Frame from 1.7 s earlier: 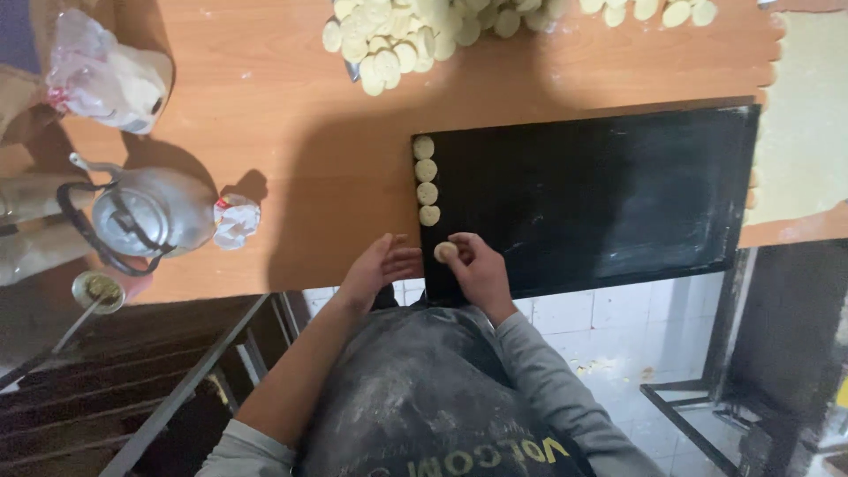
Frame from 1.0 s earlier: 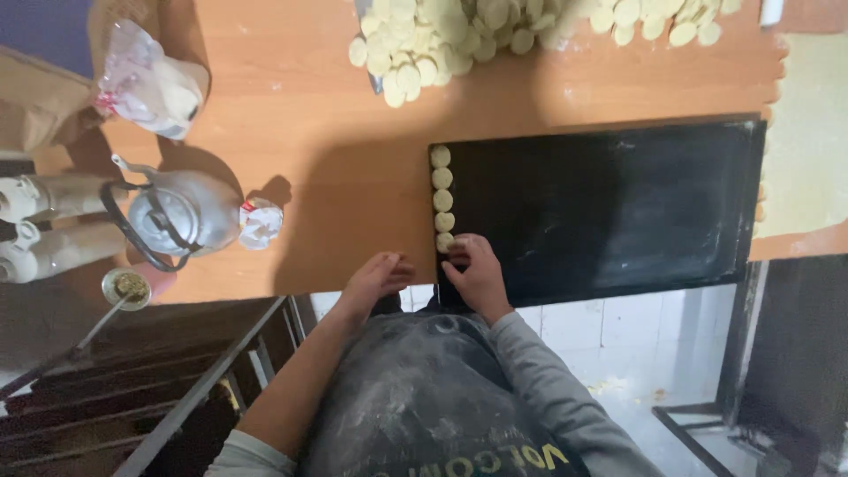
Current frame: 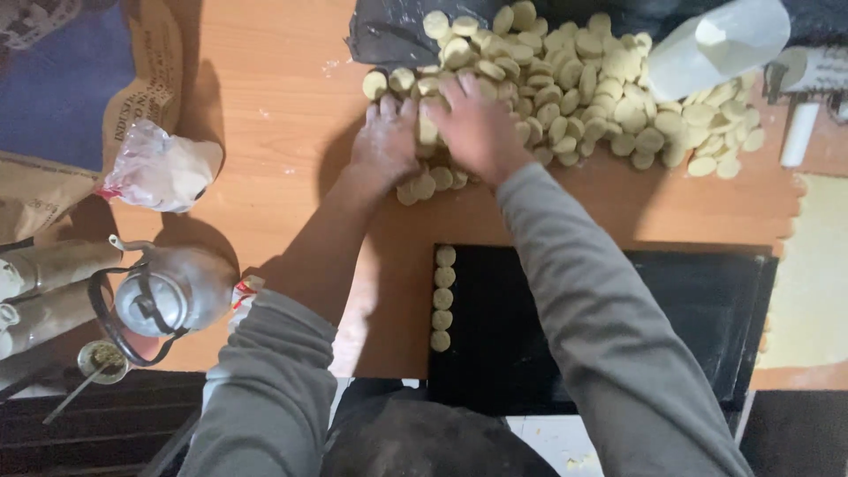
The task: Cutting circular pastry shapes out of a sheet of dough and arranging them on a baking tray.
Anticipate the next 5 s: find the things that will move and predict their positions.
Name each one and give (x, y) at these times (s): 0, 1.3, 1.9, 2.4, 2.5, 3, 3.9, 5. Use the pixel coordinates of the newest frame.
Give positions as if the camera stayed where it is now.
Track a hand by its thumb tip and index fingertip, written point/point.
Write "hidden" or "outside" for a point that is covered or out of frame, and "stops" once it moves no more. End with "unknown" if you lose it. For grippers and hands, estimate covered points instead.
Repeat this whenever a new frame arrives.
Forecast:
handful of dough discs: (425, 122) (399, 260) (381, 393) (405, 422) (402, 423) (416, 428) (411, 416) (418, 402)
left hand: (422, 169)/(410, 89) (379, 237)/(408, 227) (377, 362)/(404, 352) (408, 399)/(433, 391) (407, 400)/(432, 394) (426, 425)/(447, 428) (417, 390)/(440, 401) (421, 379)/(442, 385)
right hand: (451, 131)/(434, 99) (408, 266)/(411, 235) (470, 360)/(470, 348) (463, 373)/(476, 353) (462, 374)/(475, 353) (453, 391)/(438, 381) (466, 387)/(477, 367) (471, 390)/(479, 380)

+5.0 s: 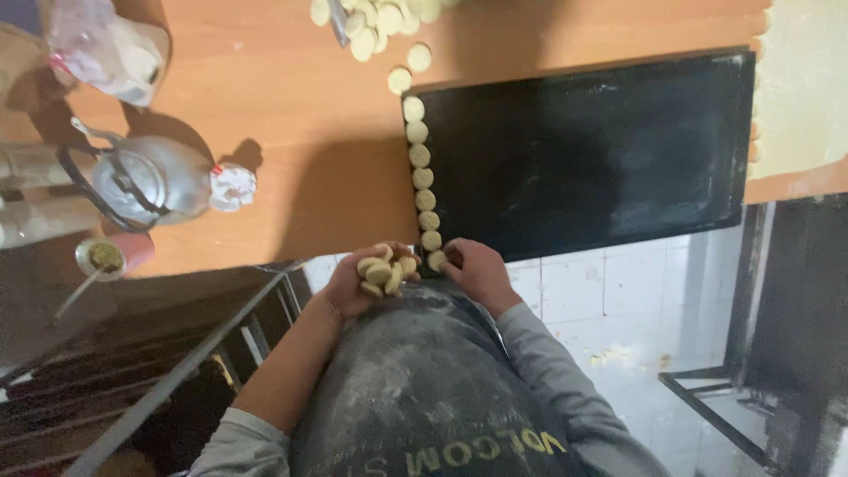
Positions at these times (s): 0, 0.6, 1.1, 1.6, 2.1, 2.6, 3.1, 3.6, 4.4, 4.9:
round dough disc: hidden hidden (447, 134) (430, 101) stops
round dough disc: hidden hidden hidden hidden (441, 149) (431, 135) (435, 125) stops
round dough disc: hidden hidden hidden hidden hidden hidden (440, 175) (433, 158) (439, 148) (439, 148)
round dough disc: hidden hidden hidden hidden hidden hidden hidden (410, 219) (435, 181) (443, 170)
round dough disc: hidden hidden hidden hidden hidden hidden hidden hidden (417, 229) (446, 214)
handful of dough discs: (386, 272) (398, 249) (394, 235) (412, 204) (397, 206) (401, 213) (398, 211) (418, 244) (401, 240) (402, 232)
left hand: (386, 248)/(409, 255) (379, 225)/(409, 227) (386, 206)/(416, 215) (402, 179)/(427, 187) (385, 178)/(407, 184) (387, 186)/(412, 194) (389, 191)/(411, 192) (418, 238)/(430, 233) (408, 236)/(418, 230) (413, 230)/(417, 228)
right hand: (444, 265)/(451, 255) (407, 274)/(415, 243) (456, 142)/(462, 134) (445, 139)/(457, 117) (443, 152)/(451, 146) (437, 159)/(446, 131) (435, 185)/(445, 174) (437, 178)/(446, 161) (440, 201)/(448, 178) (447, 218)/(453, 205)

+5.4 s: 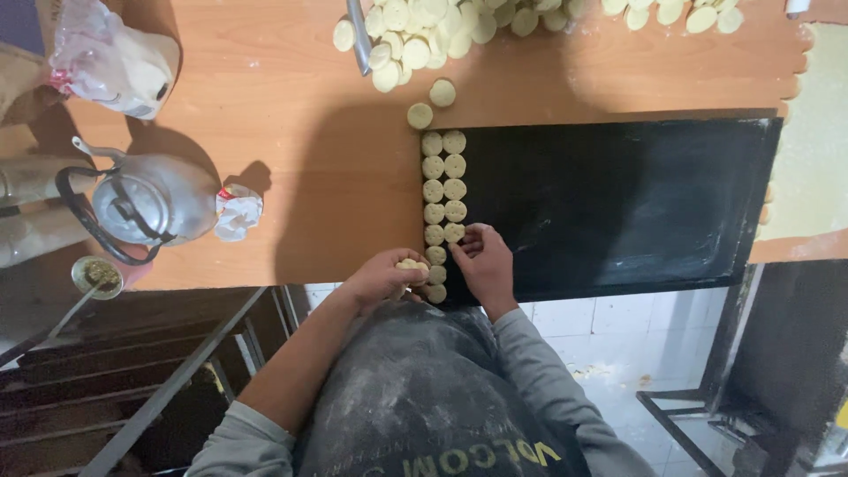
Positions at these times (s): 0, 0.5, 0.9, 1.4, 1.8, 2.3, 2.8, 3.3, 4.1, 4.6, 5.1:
round dough disc: hidden (440, 275) (455, 258) (471, 241) stops
round dough disc: hidden hidden (412, 265) (427, 270) (458, 267) (475, 261) stops
round dough disc: hidden hidden hidden hidden hidden (442, 304) (476, 285) stops
round dough disc: hidden hidden hidden hidden hidden hidden (431, 297) (424, 306) (457, 237) (490, 147) (496, 129)
handful of dough discs: (412, 268) (420, 275) (398, 280) (402, 288) hidden hidden hidden hidden hidden hidden hidden
left hand: (425, 273)/(427, 268) (434, 275)/(441, 273) (417, 264)/(421, 263) (420, 267)/(430, 267) (415, 285)/(418, 281) (442, 302)/(441, 294) (444, 297)/(441, 278) (435, 308)/(437, 290) (448, 214)/(472, 219) (421, 171)/(445, 171) (417, 176)/(439, 181)
right hand: (451, 246)/(465, 231) (439, 282)/(446, 271) (456, 273)/(465, 256) (470, 264)/(473, 249) (459, 264)/(470, 253) (479, 260)/(486, 253) (473, 287)/(475, 275) (474, 277)/(482, 269) (476, 254)/(474, 225) (495, 138)/(509, 135) (492, 143)/(510, 127)

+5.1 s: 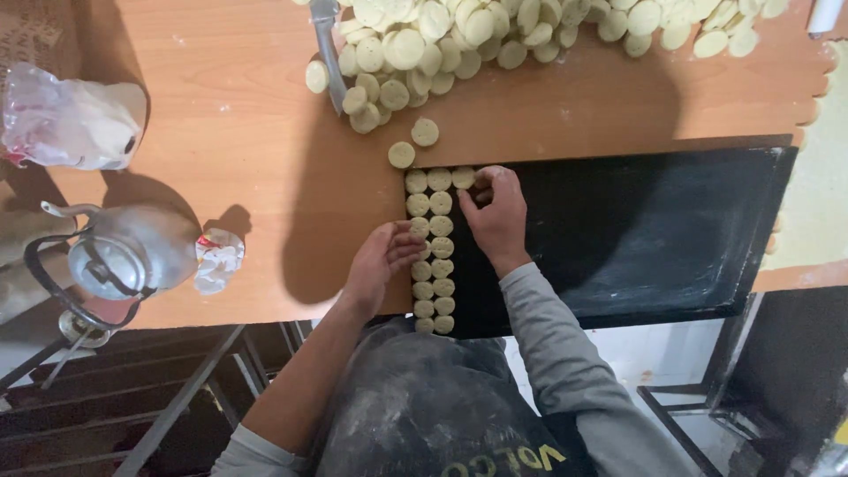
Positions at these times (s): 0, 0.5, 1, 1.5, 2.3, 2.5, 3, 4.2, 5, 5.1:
large handful of dough discs: hidden hidden (363, 159) (419, 153) (327, 167) (326, 189) (358, 188) (354, 204) (350, 180) (354, 188)
left hand: (382, 225)/(408, 226) (372, 135)/(361, 85) (374, 158)/(366, 137) (428, 148)/(413, 138) (316, 154)/(340, 140) (306, 177)/(327, 164) (333, 165)/(358, 153) (325, 187)/(352, 177) (313, 165)/(349, 142) (316, 164)/(351, 141)
right hand: (461, 192)/(478, 176) (412, 137)/(415, 97) (440, 142)/(449, 126) (430, 134)/(466, 81) (349, 185)/(327, 160) (380, 88)/(364, 35) (411, 95)/(410, 99) (383, 76)/(335, 25) (357, 111)/(337, 104) (348, 148)/(335, 144)

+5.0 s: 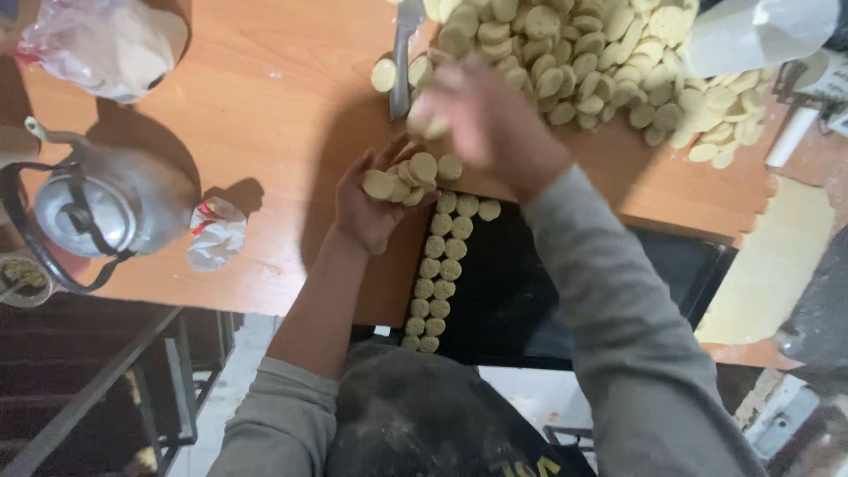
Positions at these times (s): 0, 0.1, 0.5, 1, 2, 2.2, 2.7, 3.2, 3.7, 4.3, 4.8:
large handful of dough discs: (401, 180) (402, 189) (393, 198) (374, 189) (329, 199) (312, 230) (315, 249) (339, 281) (331, 269) (325, 248) (339, 241)
left hand: (371, 155)/(412, 143) (372, 154)/(412, 142) (365, 165)/(406, 156) (336, 156)/(375, 140) (290, 180)/(325, 157) (276, 207)/(312, 187) (272, 223)/(322, 211) (315, 259)/(355, 250) (304, 258)/(351, 226) (286, 237)/(331, 202) (296, 228)/(342, 200)
right hand: (445, 122)/(429, 108) (427, 155)/(414, 146) (385, 72)/(394, 49) unknown

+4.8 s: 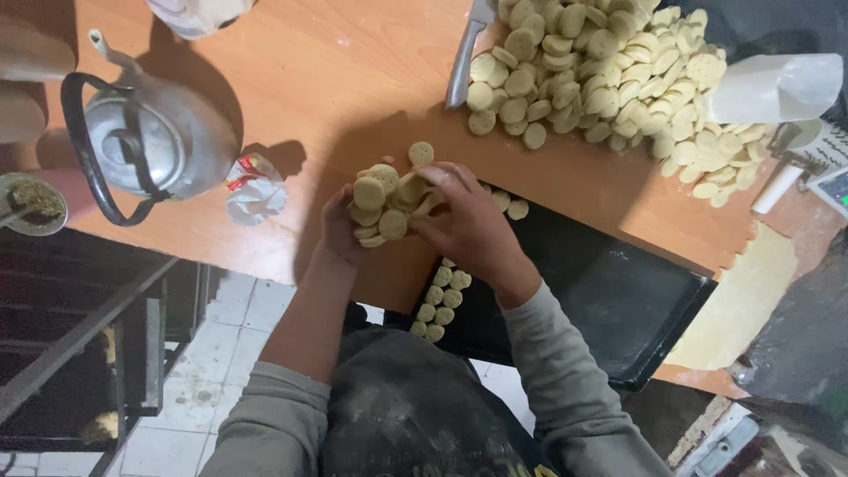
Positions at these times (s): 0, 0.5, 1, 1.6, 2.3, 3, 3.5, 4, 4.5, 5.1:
large handful of dough discs: (384, 203) (385, 202) (397, 203) (399, 199) (405, 200) (403, 197) (385, 192) (365, 187) (367, 184) (341, 202)
left hand: (347, 183)/(391, 164) (340, 184)/(390, 162) (362, 182)/(400, 173) (363, 181)/(403, 163) (372, 174)/(409, 165) (368, 176)/(403, 158) (350, 170)/(385, 155) (324, 170)/(360, 148) (328, 173)/(366, 159) (306, 176)/(347, 156)
right hand: (413, 230)/(415, 174) (443, 157)/(446, 137) (428, 202)/(439, 183) (470, 134)/(494, 135) (504, 129)/(528, 75) (489, 137)/(500, 115) (411, 159)/(436, 112) (415, 168)/(427, 152) (348, 225)/(338, 182) (413, 187)/(420, 145)

